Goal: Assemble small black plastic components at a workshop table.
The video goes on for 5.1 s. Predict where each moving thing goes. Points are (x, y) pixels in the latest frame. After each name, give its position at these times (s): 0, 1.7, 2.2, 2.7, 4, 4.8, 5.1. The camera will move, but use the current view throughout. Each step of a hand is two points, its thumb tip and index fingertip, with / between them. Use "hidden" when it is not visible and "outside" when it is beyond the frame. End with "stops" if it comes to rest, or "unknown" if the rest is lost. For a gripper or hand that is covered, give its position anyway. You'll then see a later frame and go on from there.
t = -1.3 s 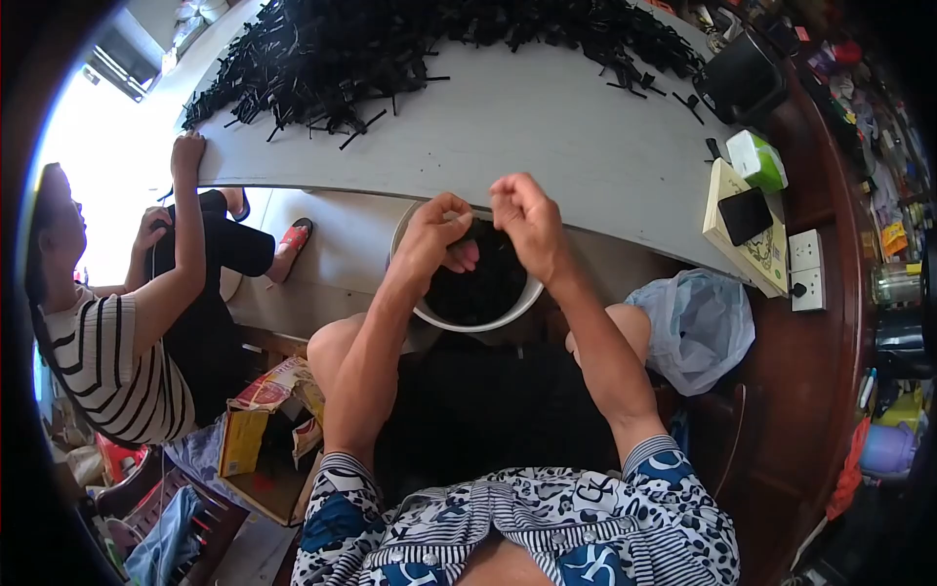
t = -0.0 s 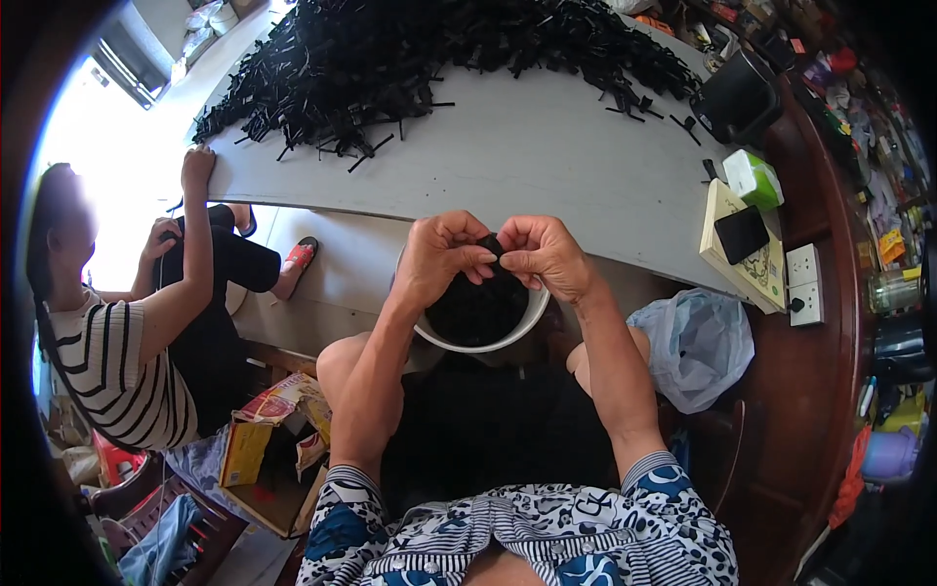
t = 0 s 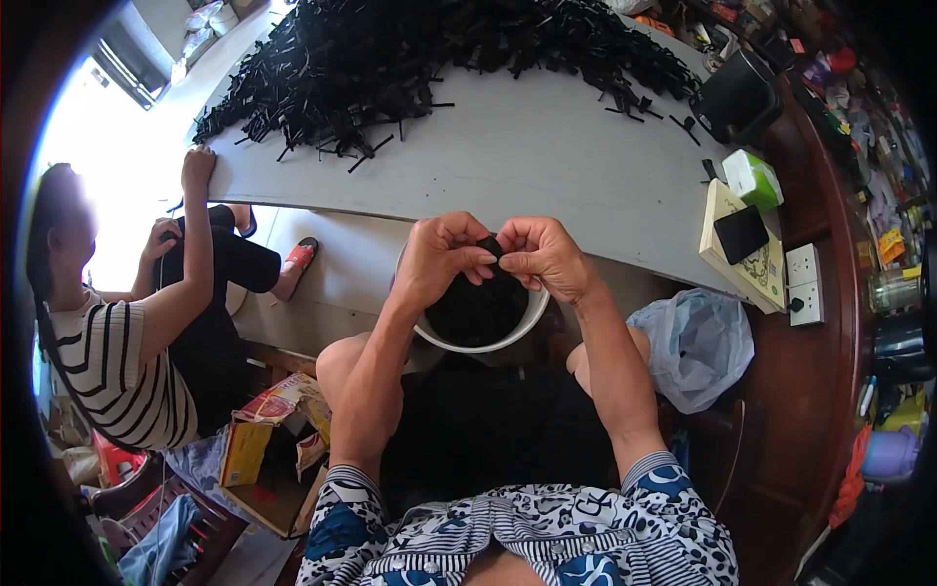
small black plastic component: hidden hidden hidden hidden hidden (607, 170) (651, 166)
left hand: (488, 249)/(487, 241) (476, 232)/(475, 242) (475, 233)/(475, 245) (493, 292)/(483, 276) (522, 301)/(511, 287) stops
right hand: (500, 251)/(505, 245) (479, 248)/(491, 241) (484, 251)/(497, 232) (669, 142)/(701, 146) (560, 161)/(571, 151) (596, 173)/(610, 160) (634, 160)/(648, 157)

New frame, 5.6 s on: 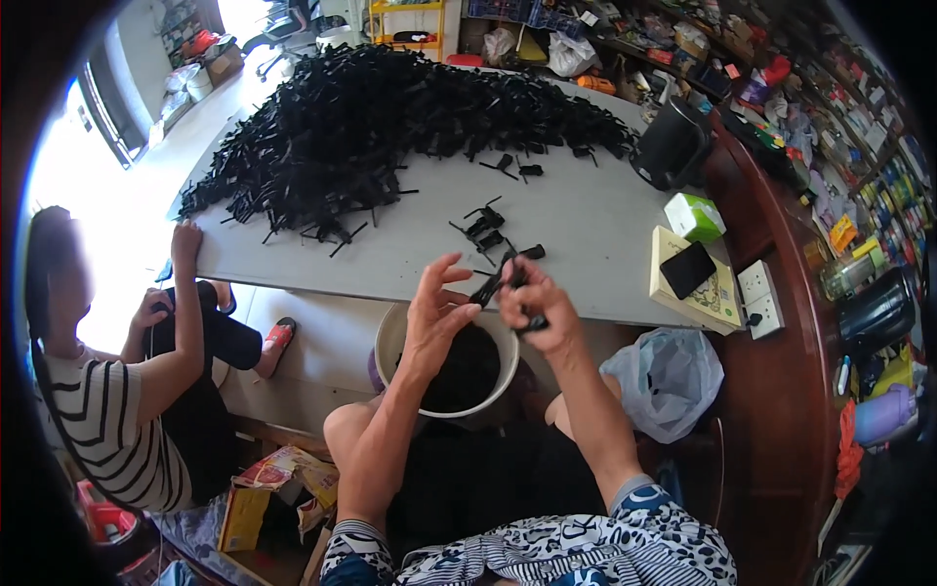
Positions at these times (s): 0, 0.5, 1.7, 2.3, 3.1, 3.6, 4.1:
small black plastic component: (488, 289) (412, 297) (452, 323) (467, 307) (461, 322) hidden hidden
small black plastic component: (517, 277) (487, 310) hidden hidden hidden (475, 336) (476, 330)
small black plastic component: (536, 322) (501, 332) hidden (500, 342) hidden hidden hidden
left hand: (475, 307)/(461, 259) (386, 273)/(404, 282) (448, 324)/(448, 322) (459, 329)/(461, 311) (456, 312)/(453, 324) (447, 315)/(448, 308) (492, 345)/(482, 319)
right hand: (516, 299)/(511, 274) (484, 289)/(479, 283) (449, 337)/(466, 329) (471, 313)/(473, 321) (459, 333)/(465, 325) (463, 289)/(455, 300) (490, 277)/(460, 284)

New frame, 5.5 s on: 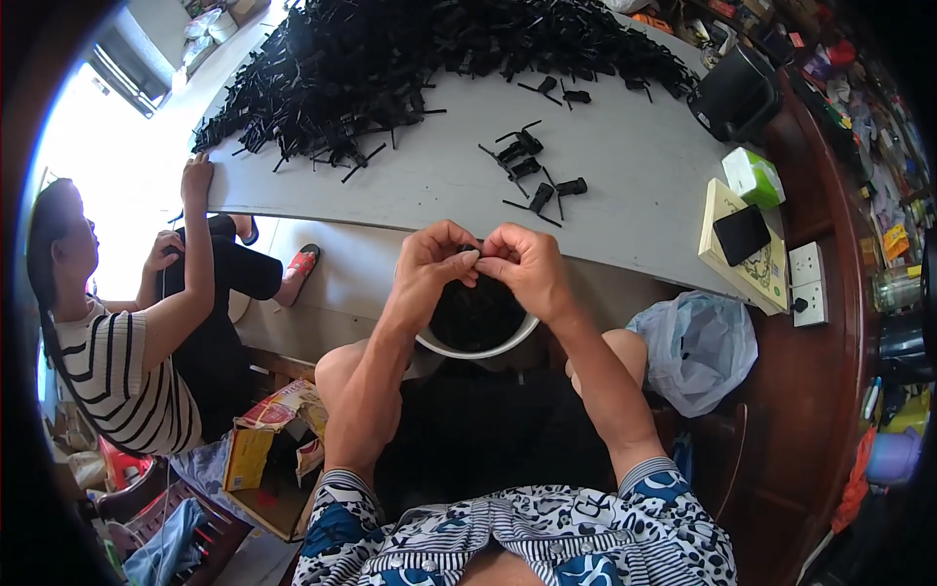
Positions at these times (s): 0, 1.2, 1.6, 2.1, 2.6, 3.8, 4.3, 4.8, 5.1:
small black plastic component: hidden (538, 290) (534, 286) (530, 283) (526, 279) (486, 258) (492, 233) (468, 239) (475, 253)
left hand: (476, 255)/(475, 248) (484, 271)/(488, 237) (467, 242)/(463, 249) (467, 238)/(463, 254) (494, 287)/(490, 268) (479, 259)/(480, 246) (493, 270)/(488, 244) (464, 242)/(466, 249) (468, 246)/(466, 262)
right hand: (478, 263)/(489, 258) (501, 246)/(500, 249) (477, 260)/(476, 232) (469, 269)/(486, 256) (537, 205)/(515, 214) (490, 260)/(489, 252) (506, 225)/(501, 244) (475, 246)/(475, 245) (467, 266)/(478, 255)

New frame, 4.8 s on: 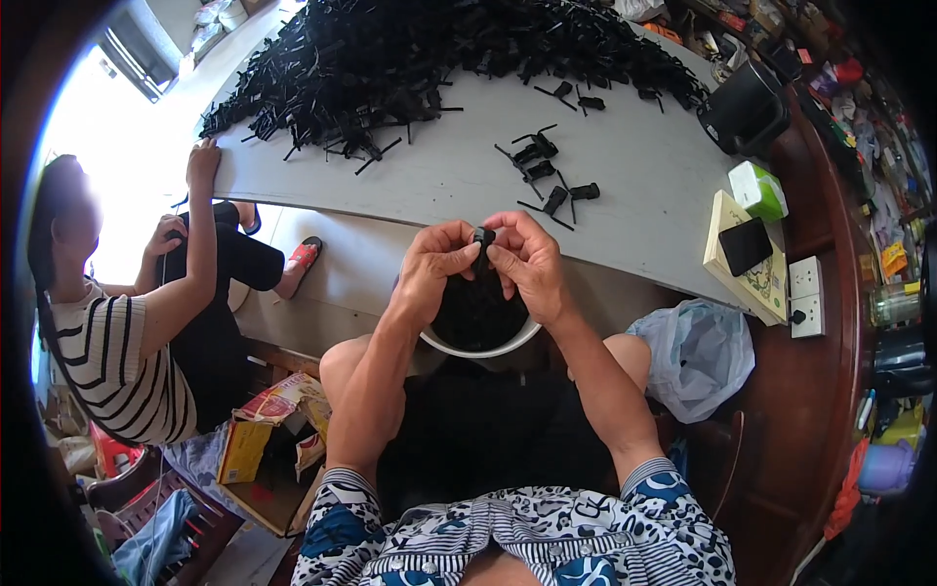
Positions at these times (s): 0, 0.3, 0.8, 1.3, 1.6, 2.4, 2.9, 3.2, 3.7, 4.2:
small black plastic component: (584, 192) (584, 192) (575, 203) (567, 212) (520, 244) (492, 246) (492, 259) (491, 258) (499, 230) (486, 248)
small black plastic component: (555, 199) (555, 199) (555, 199) hidden hidden (543, 290) (539, 300) (536, 297) (530, 293) (527, 302)
left hand: (479, 240)/(481, 247) (482, 245)/(479, 260) (491, 254)/(489, 264) (500, 277)/(505, 272) (484, 227)/(508, 241) (475, 231)/(492, 224) (488, 262)/(496, 250) (489, 260)/(485, 256) (477, 238)/(484, 211) (484, 259)/(480, 251)
right hand: (491, 244)/(490, 244) (480, 264)/(492, 253) (528, 227)/(550, 192) (551, 216)/(567, 205) (510, 247)/(509, 226) (519, 238)/(513, 237) (495, 272)/(505, 268) (484, 275)/(502, 266) (494, 245)/(501, 247) (484, 265)/(485, 263)

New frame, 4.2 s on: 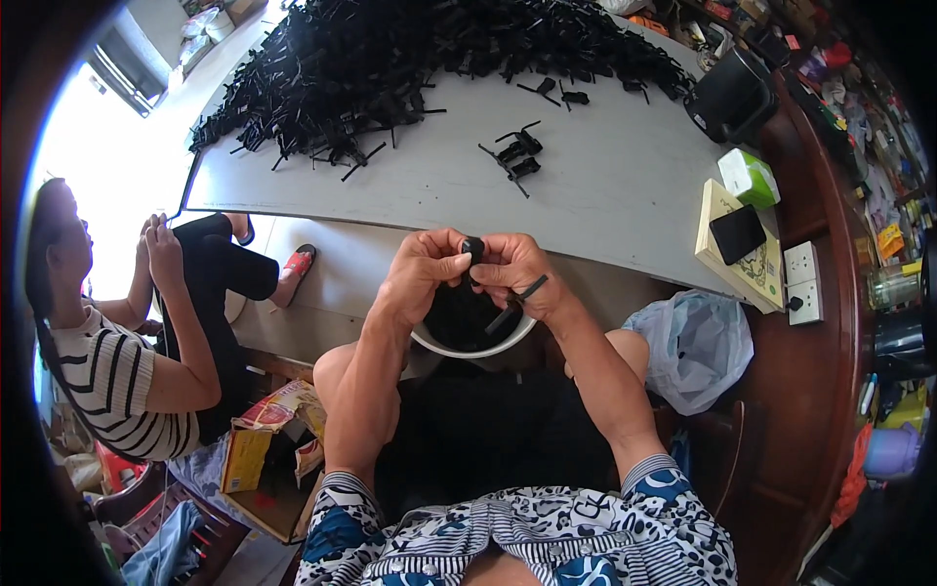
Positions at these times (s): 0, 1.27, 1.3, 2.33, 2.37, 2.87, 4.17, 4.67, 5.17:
small black plastic component: (515, 302) (507, 288) (506, 286) (475, 248) (474, 247) (475, 252) (480, 250) hidden hidden
left hand: (471, 260)/(467, 252) (505, 268)/(515, 260) (506, 271)/(515, 261) (475, 255)/(471, 242) (475, 254)/(471, 243) (472, 253)/(474, 243) (478, 251)/(474, 262) (487, 254)/(481, 253) (477, 262)/(478, 257)
right hand: (472, 266)/(474, 264) (507, 218)/(506, 219) (509, 218)/(507, 219) (487, 252)/(492, 251) (488, 251)/(493, 250) (479, 258)/(487, 253) (474, 262)/(488, 249) (489, 246)/(508, 223) (497, 173)/(509, 145)

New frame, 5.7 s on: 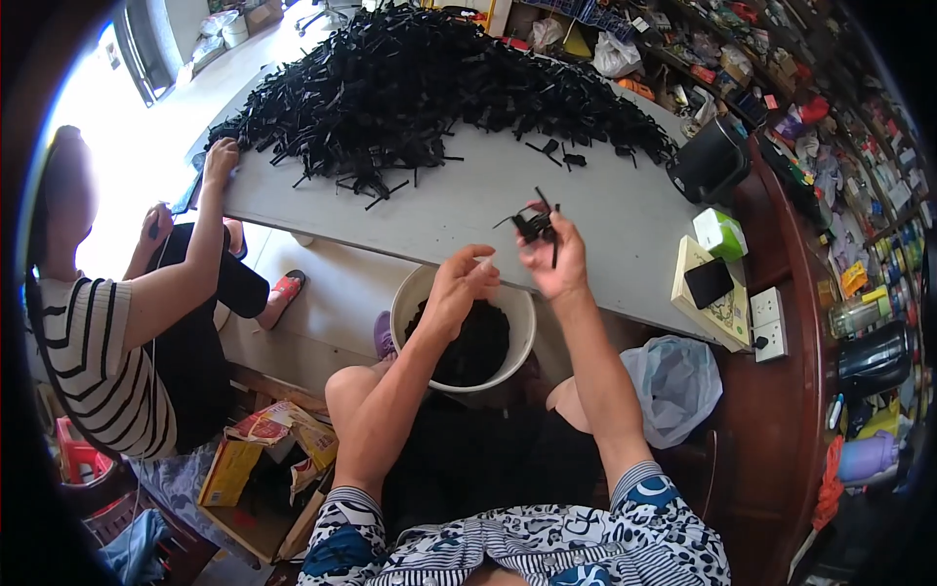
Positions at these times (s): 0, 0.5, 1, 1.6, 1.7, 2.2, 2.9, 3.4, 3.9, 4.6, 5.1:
bunch of black plastic components: (536, 227) (522, 263) (552, 272) (531, 285) (531, 285) (519, 293) (521, 292) (507, 293) (518, 307) (503, 315) (509, 297)
small black plastic component: hidden (471, 243) (481, 273) (482, 278) (482, 278) (479, 291) (488, 291) (483, 287) (494, 274) (481, 274) (476, 282)
left hand: (490, 259)/(497, 255) (475, 247)/(478, 240) (469, 259)/(475, 251) (479, 280)/(482, 269) (480, 283)/(483, 271) (472, 301)/(483, 288) (482, 281)/(488, 283) (477, 272)/(480, 269) (484, 300)/(488, 266) (483, 286)/(481, 272) (476, 280)/(475, 282)
right hand: (554, 214)/(532, 206) (540, 243)/(506, 245) (558, 251)/(540, 244) (503, 293)/(509, 294) (502, 297)/(511, 296) (485, 308)/(496, 307) (490, 302)/(505, 293) (486, 292)/(494, 291) (506, 282)/(497, 286) (495, 282)/(485, 289) (483, 303)/(484, 271)

